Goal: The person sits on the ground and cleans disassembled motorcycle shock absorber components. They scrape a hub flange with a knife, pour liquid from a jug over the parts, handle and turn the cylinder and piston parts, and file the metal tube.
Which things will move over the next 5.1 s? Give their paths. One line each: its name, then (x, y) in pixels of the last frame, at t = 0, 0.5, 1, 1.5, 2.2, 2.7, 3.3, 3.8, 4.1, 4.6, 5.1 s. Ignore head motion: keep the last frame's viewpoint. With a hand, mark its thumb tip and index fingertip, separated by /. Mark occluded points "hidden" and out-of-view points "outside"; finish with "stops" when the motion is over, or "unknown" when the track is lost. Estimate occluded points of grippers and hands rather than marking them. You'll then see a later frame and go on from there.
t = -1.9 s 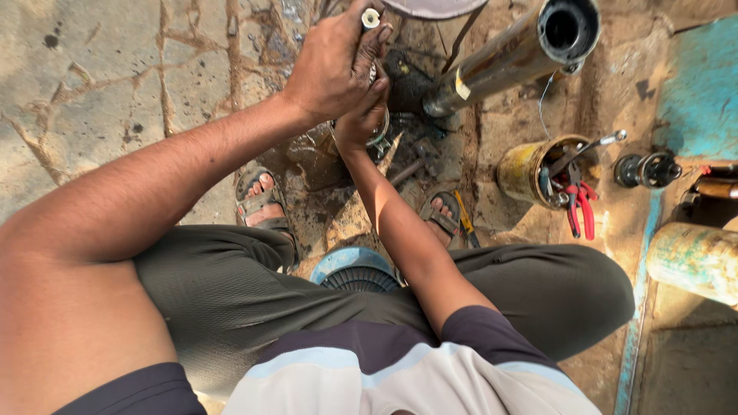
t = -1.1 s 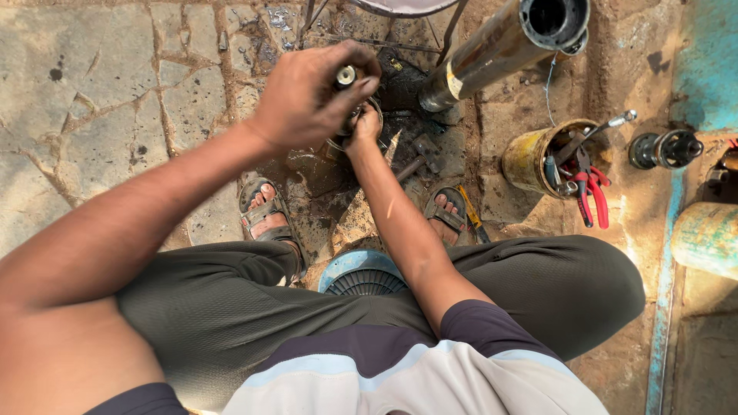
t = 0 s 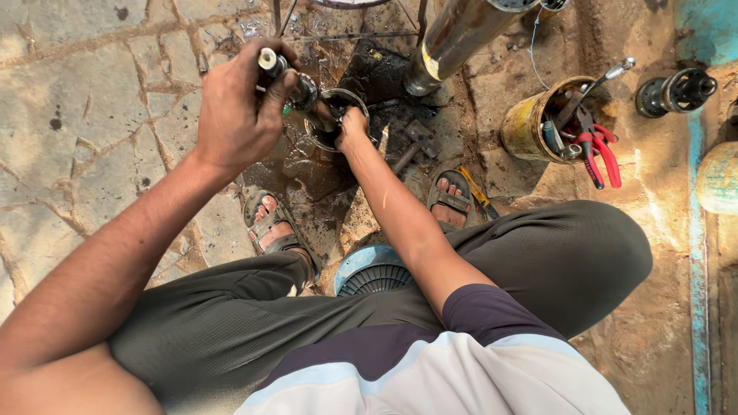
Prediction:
dark metal cylinder with steel shaft: (303, 92) (296, 81) (299, 87) (301, 78) (310, 75) (326, 72) (330, 82) (315, 82) (314, 86) (311, 100) (294, 86)
left hand: (290, 69)/(284, 63) (290, 52)/(270, 65) (288, 57)/(263, 68) (297, 38)/(268, 60) (311, 51)/(299, 46) (331, 45)/(310, 48) (338, 43)/(314, 53) (311, 45)/(292, 51) (319, 47)/(295, 51) (297, 75)/(301, 62) (278, 59)/(268, 51)
right hand: (342, 94)/(327, 91) (304, 104)/(318, 75) (296, 125)/(332, 84) (307, 115)/(321, 92) (300, 89)/(311, 60) (324, 91)/(333, 67) (340, 92)/(347, 86) (352, 88)/(340, 85) (369, 83)/(362, 79) (356, 91)/(346, 84) (355, 60)/(349, 65)

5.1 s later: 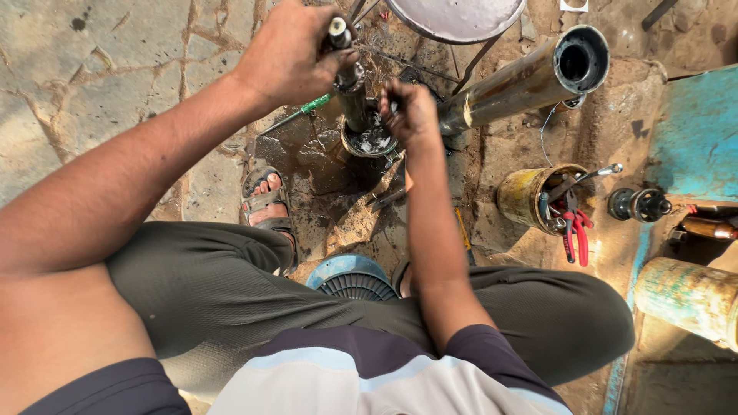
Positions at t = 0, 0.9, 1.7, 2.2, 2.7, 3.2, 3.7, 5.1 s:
dark metal cylinder with steel shaft: (349, 83) (390, 93) (391, 90) (375, 91) (370, 83) (365, 82) (378, 91) (389, 96)
left hand: (346, 55)/(341, 45) (392, 77)/(401, 64) (429, 42)/(409, 73) (407, 41)/(390, 70) (393, 22)/(381, 50) (389, 20)/(384, 45) (410, 33)/(391, 64) (367, 111)/(379, 80)
right hand: (394, 84)/(387, 85) (382, 97)/(390, 56) (369, 95)/(379, 74) (345, 108)/(386, 86) (357, 133)/(350, 108) (384, 87)/(371, 86) (377, 93)/(387, 75) (383, 61)/(390, 61)

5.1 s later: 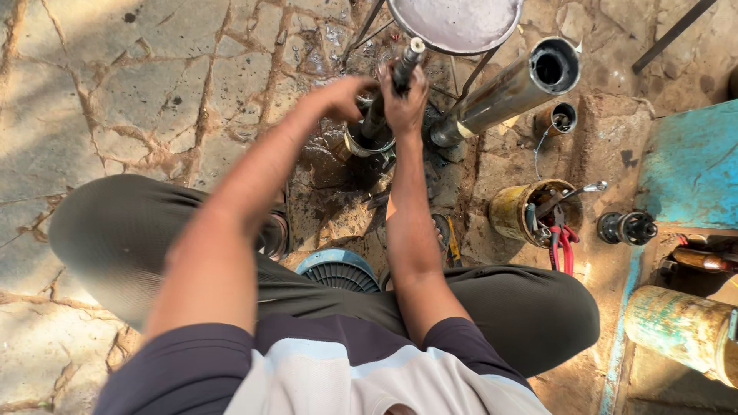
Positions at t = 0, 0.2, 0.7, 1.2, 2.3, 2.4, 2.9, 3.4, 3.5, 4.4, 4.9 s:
dark metal cylinder with steel shaft: (386, 98) (384, 101) (389, 99) (391, 102) (365, 59) (361, 58) (386, 80) (379, 81) (379, 81) (351, 88) (351, 99)
left hand: (367, 112)/(380, 87) (396, 118)/(391, 96) (396, 121)/(395, 105) (395, 124)/(381, 101) outside/(335, 3) outside/(359, 13) (419, 49)/(404, 67) (409, 63)/(390, 79) (411, 65)/(392, 81) (317, 57)/(340, 55) (333, 62)/(355, 70)
right hand: (382, 65)/(389, 68) (379, 64)/(392, 64) (391, 58)/(400, 61) (387, 65)/(389, 68) (451, 112)/(445, 106) (417, 100)/(410, 93) (389, 101)/(379, 111) (371, 108)/(366, 110) (371, 107)/(367, 110) (385, 112)/(383, 102) (390, 114)/(387, 106)

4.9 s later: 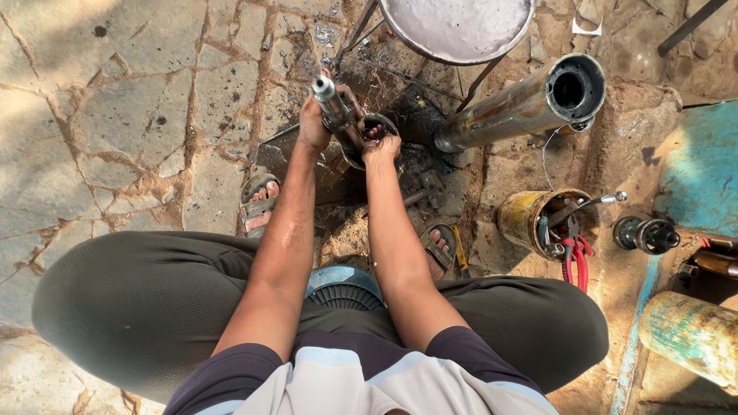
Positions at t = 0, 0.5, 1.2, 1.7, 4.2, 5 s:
dark metal cylinder with steel shaft: (343, 122) (362, 100) (397, 105) (395, 109) hidden hidden
yellow-handled blade: hidden hidden hidden hidden (388, 182) (373, 145)
left hand: (320, 84)/(346, 91) (341, 70)/(360, 73) (413, 113)/(397, 83) (410, 125)/(390, 102) unknown
right hand: (387, 124)/(384, 116) (385, 83)/(395, 74) (393, 77)/(397, 67) (403, 62)/(412, 53) (384, 168)/(385, 147) (364, 145)/(375, 130)

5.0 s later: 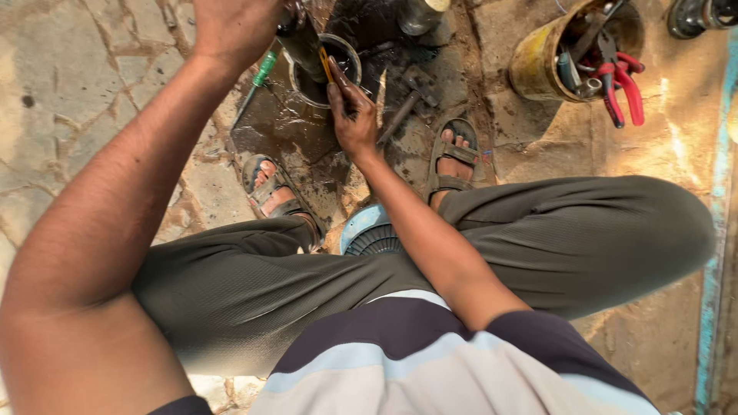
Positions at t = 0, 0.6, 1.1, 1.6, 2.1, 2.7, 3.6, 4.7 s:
dark metal cylinder with steel shaft: hidden (277, 45) (272, 53) (278, 55) (266, 66) (272, 61) (271, 58) (263, 58)
yellow-handled blade: (333, 83) (322, 102) (327, 109) (312, 140) (285, 150) (280, 160) (333, 105) (363, 75)
right hand: (329, 85)/(332, 61) (314, 97)/(308, 92) (315, 97)/(316, 82) (309, 101)/(310, 92) (299, 96)/(297, 101) (296, 97)/(299, 86) (340, 65)/(331, 55) (336, 64)/(329, 66)

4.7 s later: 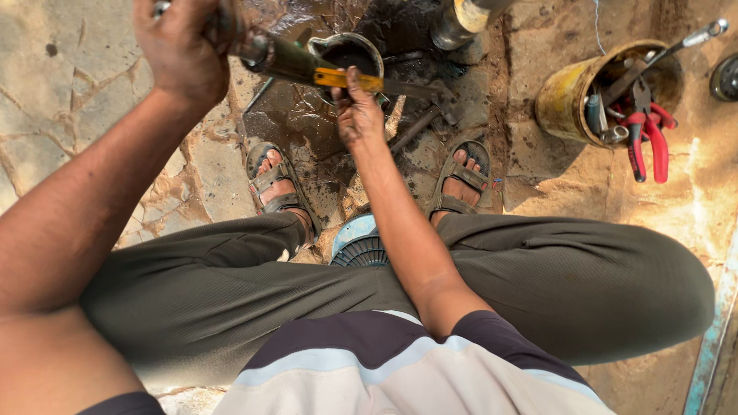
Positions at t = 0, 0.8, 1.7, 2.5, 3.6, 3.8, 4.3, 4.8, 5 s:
dark metal cylinder with steel shaft: (268, 53) (252, 66) (262, 66) (268, 55) (267, 51) (264, 51) (264, 40) (276, 40) (280, 40)
yellow-handled blade: (375, 84) (354, 70) (367, 69) (348, 63) (378, 83) (369, 70) (367, 76) stops
left hand: outside/(209, 26) (194, 30)/(180, 48) (210, 38)/(194, 36) (218, 27)/(190, 43) outside/(192, 21) outside/(187, 20) outside/(192, 8) outside/(199, 3) outside/(204, 2)
right hand: (349, 69)/(343, 69) (327, 70)/(330, 73) (332, 67)/(334, 70) (327, 69)/(325, 67) (340, 63)/(340, 65) (332, 66)/(332, 66) (336, 64)/(330, 62) (334, 66)/(329, 69) (333, 64)/(323, 65)

